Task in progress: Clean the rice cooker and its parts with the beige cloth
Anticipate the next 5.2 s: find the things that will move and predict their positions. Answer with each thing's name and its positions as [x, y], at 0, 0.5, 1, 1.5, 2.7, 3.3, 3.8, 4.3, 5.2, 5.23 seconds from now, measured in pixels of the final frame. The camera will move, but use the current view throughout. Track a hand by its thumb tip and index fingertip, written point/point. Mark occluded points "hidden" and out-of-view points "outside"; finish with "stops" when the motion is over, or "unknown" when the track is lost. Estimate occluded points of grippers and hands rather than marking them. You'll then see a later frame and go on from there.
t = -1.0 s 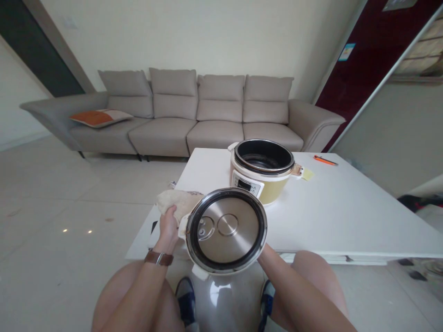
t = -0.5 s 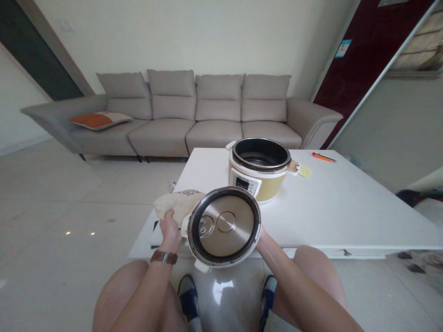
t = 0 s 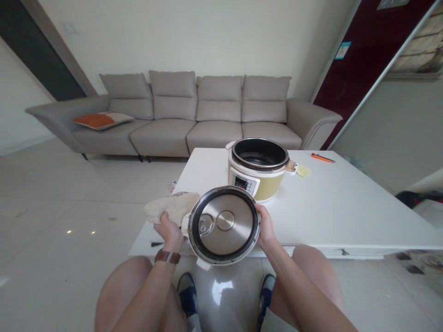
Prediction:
round rice cooker lid: [224, 225] [223, 225] [223, 225] [223, 226] [222, 223] [222, 223] [223, 224] [223, 225] [203, 211] [203, 210]
beige patterned cloth: [171, 207] [194, 194] [190, 190] [217, 200] [230, 207] [231, 209] [230, 214] [208, 208] [197, 194] [196, 194]
left hand: [167, 212]/[163, 209] [193, 211]/[195, 199] [186, 199]/[182, 188] [219, 216]/[228, 206] [232, 226]/[242, 218] [233, 229]/[243, 220] [233, 230]/[245, 226] [207, 202]/[206, 195] [197, 189]/[201, 182] [197, 189]/[200, 182]
right hand: [255, 205]/[253, 207] [255, 205]/[253, 207] [254, 206]/[254, 208] [254, 204]/[253, 207] [254, 206]/[253, 207] [254, 206]/[253, 208] [254, 204]/[254, 207] [254, 204]/[254, 207] [230, 192]/[232, 196] [230, 193]/[232, 196]

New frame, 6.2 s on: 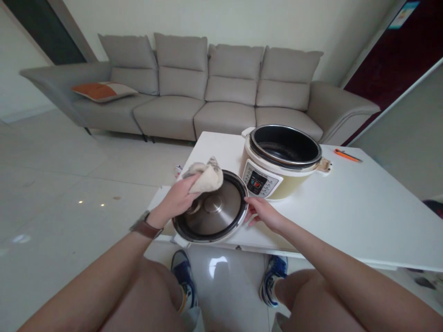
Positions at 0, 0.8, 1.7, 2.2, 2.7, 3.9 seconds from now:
beige patterned cloth: [206, 178] [207, 190] [233, 197] [230, 205] hidden [215, 212]
left hand: [202, 191]/[207, 178] [201, 183]/[202, 175] [232, 211]/[245, 201] [228, 222]/[241, 217] unknown

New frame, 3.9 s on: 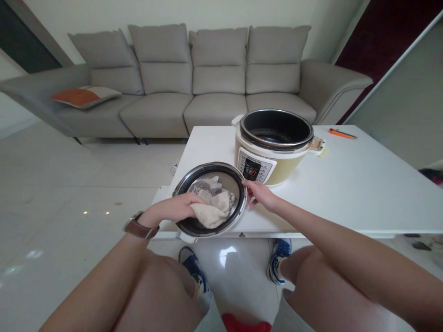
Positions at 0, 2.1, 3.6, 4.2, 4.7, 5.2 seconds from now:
round rice cooker lid: [209, 199] [209, 198] [210, 205] [225, 227] stops
beige patterned cloth: [211, 202] [199, 191] hidden [208, 189] [224, 189] [268, 178]
left hand: [204, 214]/[208, 214] [195, 188]/[197, 178] unknown
right hand: [242, 183]/[242, 193] [242, 182]/[242, 194] [241, 183]/[242, 192] [245, 182]/[238, 175] [247, 182]/[234, 179] [280, 164]/[264, 161]

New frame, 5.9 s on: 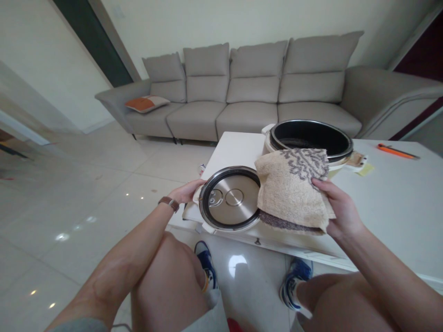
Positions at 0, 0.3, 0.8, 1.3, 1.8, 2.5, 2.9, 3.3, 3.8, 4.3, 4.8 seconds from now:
beige patterned cloth: [293, 190] [293, 189] [292, 187] [235, 185] [231, 192] [237, 190] stops
left hand: [212, 183]/[214, 188] [210, 185]/[212, 188] [208, 186]/[209, 188] [208, 185]/[208, 187] [213, 194]/[215, 188] [214, 194]/[214, 186] [211, 201]/[216, 190] stops
right hand: [309, 178]/[297, 178] [309, 179]/[305, 178] [305, 178]/[300, 174] [242, 196]/[238, 195] [236, 204]/[235, 194] [243, 195]/[240, 194] [247, 189]/[243, 189] [247, 190]/[242, 188] stops

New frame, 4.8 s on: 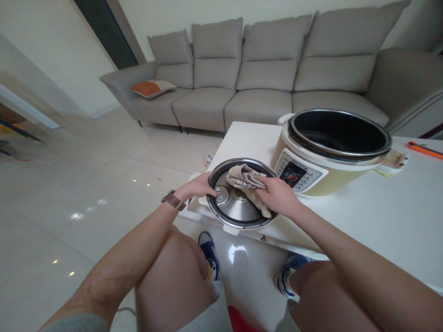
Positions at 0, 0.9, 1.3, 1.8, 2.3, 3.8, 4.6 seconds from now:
beige patterned cloth: [247, 183] [248, 185] [248, 185] [248, 185] [250, 185] [241, 183] [265, 170]
left hand: [219, 197]/[226, 181] [223, 190]/[225, 179] [220, 190]/[225, 177] [221, 190]/[225, 184] [217, 186]/[220, 185] [220, 173]/[228, 181] [221, 171]/[223, 180]
right hand: [257, 188]/[253, 185] [258, 191]/[252, 186] [258, 191]/[252, 187] [258, 191]/[253, 188] [260, 191]/[253, 187] [237, 200]/[233, 189] [274, 166]/[270, 170]

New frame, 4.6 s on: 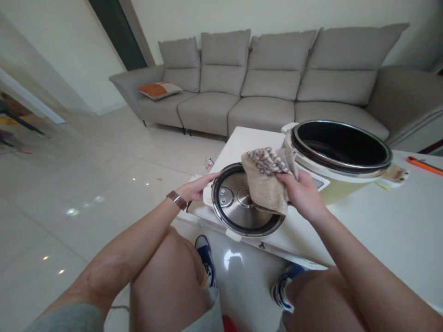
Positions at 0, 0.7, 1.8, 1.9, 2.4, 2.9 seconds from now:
beige patterned cloth: [268, 177] [235, 179] [243, 189] [241, 192] [271, 177] [252, 183]
right hand: [277, 173]/[272, 177] [237, 200]/[229, 191] [249, 208]/[236, 198] [251, 211]/[236, 202] [283, 178]/[274, 173] [265, 198]/[255, 192]

